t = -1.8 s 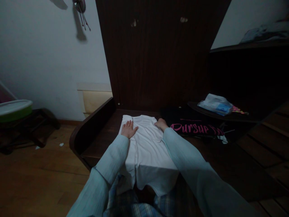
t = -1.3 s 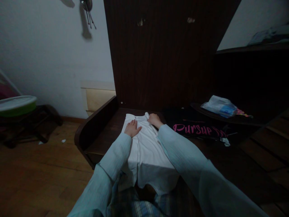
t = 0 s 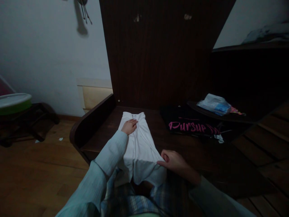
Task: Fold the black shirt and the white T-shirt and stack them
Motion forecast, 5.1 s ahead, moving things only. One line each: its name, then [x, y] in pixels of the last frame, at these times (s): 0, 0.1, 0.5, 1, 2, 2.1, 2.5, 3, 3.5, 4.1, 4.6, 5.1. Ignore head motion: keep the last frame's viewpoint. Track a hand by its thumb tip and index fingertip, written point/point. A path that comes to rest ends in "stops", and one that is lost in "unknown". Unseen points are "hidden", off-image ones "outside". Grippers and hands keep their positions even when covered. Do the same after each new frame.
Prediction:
white T-shirt: [140, 147] [141, 147] [146, 149] [140, 147] [139, 147] [139, 147] [139, 145] [139, 146] [138, 146] [136, 143] [141, 140] [140, 139]
left hand: [135, 125]/[138, 122] [135, 125]/[138, 122] [138, 126]/[138, 121] [138, 127]/[140, 121] [136, 123]/[139, 121] [136, 124]/[139, 121] [135, 121]/[139, 119] [137, 124]/[137, 118] [133, 130]/[134, 125] [134, 142]/[133, 135] [137, 124]/[137, 120] [132, 132]/[132, 129]
right hand: [158, 161]/[163, 161] [161, 164]/[165, 165] [173, 145]/[175, 149] [166, 182]/[160, 177] [144, 216]/[133, 198] [147, 201]/[138, 189] [151, 140]/[148, 139] [145, 130]/[142, 125] [141, 135]/[139, 128] [138, 142]/[139, 133] [142, 123]/[143, 118] [148, 132]/[148, 127]

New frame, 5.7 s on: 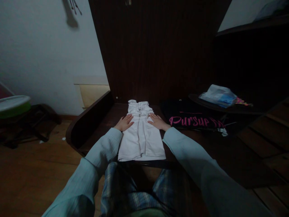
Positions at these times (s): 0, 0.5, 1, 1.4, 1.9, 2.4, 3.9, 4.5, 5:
left hand: [133, 123]/[134, 118] [128, 156]/[130, 144] [126, 161]/[129, 154] [123, 160]/[126, 155] [124, 155]/[125, 153] [121, 162]/[125, 159] [122, 159]/[124, 155] stops
right hand: [148, 122]/[148, 116] [161, 155]/[157, 146] [166, 152]/[161, 153] [161, 156]/[158, 153] [139, 157]/[136, 152] [135, 145]/[130, 144] [132, 143]/[127, 142] [134, 144]/[131, 143] [134, 144]/[131, 143]

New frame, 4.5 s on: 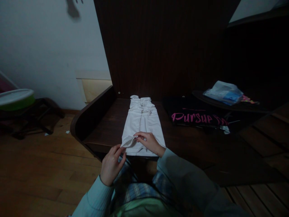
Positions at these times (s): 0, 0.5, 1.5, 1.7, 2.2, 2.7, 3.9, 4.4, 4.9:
left hand: [124, 153]/[126, 148] [124, 152]/[126, 149] [121, 153]/[123, 150] [120, 154]/[121, 152] [128, 156]/[127, 150] [125, 154]/[128, 151] [121, 153]/[120, 150] [122, 154]/[119, 150] [121, 155]/[122, 151]
right hand: [136, 138]/[133, 138] [136, 138]/[133, 138] [138, 139]/[133, 137] [138, 141]/[135, 142] [139, 136]/[139, 143] [137, 140]/[139, 139] stops

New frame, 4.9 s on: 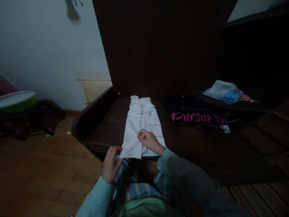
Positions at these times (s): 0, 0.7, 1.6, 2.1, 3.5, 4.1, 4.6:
left hand: [122, 155]/[122, 151] [128, 157]/[134, 144] [136, 156]/[145, 146] [140, 157]/[149, 147] [140, 156]/[150, 149] [145, 150]/[150, 147] [146, 149]/[149, 147]
right hand: [139, 138]/[138, 138] [147, 141]/[145, 138] [166, 142]/[165, 146] [169, 140]/[165, 141] [164, 157]/[162, 154] [167, 151]/[167, 153] [167, 155]/[161, 152]

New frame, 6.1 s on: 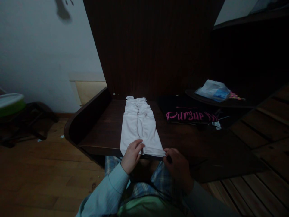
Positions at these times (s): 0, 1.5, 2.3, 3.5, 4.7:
left hand: [136, 154]/[146, 147] [132, 164]/[144, 148] [131, 164]/[144, 148] [130, 167]/[144, 149] [133, 140]/[135, 132]
right hand: [167, 156]/[164, 155] [138, 120]/[138, 120] [138, 119]/[137, 118] [137, 116]/[138, 117] [145, 117]/[145, 118]

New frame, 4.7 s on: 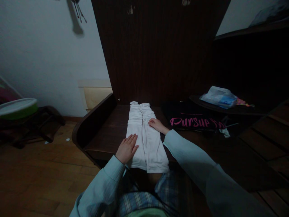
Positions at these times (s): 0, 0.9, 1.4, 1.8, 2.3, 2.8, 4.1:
left hand: [137, 146]/[139, 137] [147, 154]/[146, 155] [144, 154]/[144, 145] [143, 156]/[142, 147] [121, 160]/[119, 158] [123, 166]/[124, 164] [128, 166]/[130, 161]
right hand: [149, 123]/[148, 124] [146, 123]/[148, 123] [145, 118]/[146, 121] [144, 119]/[142, 121] [166, 162]/[164, 165] [162, 171]/[161, 172] [161, 172]/[161, 174]

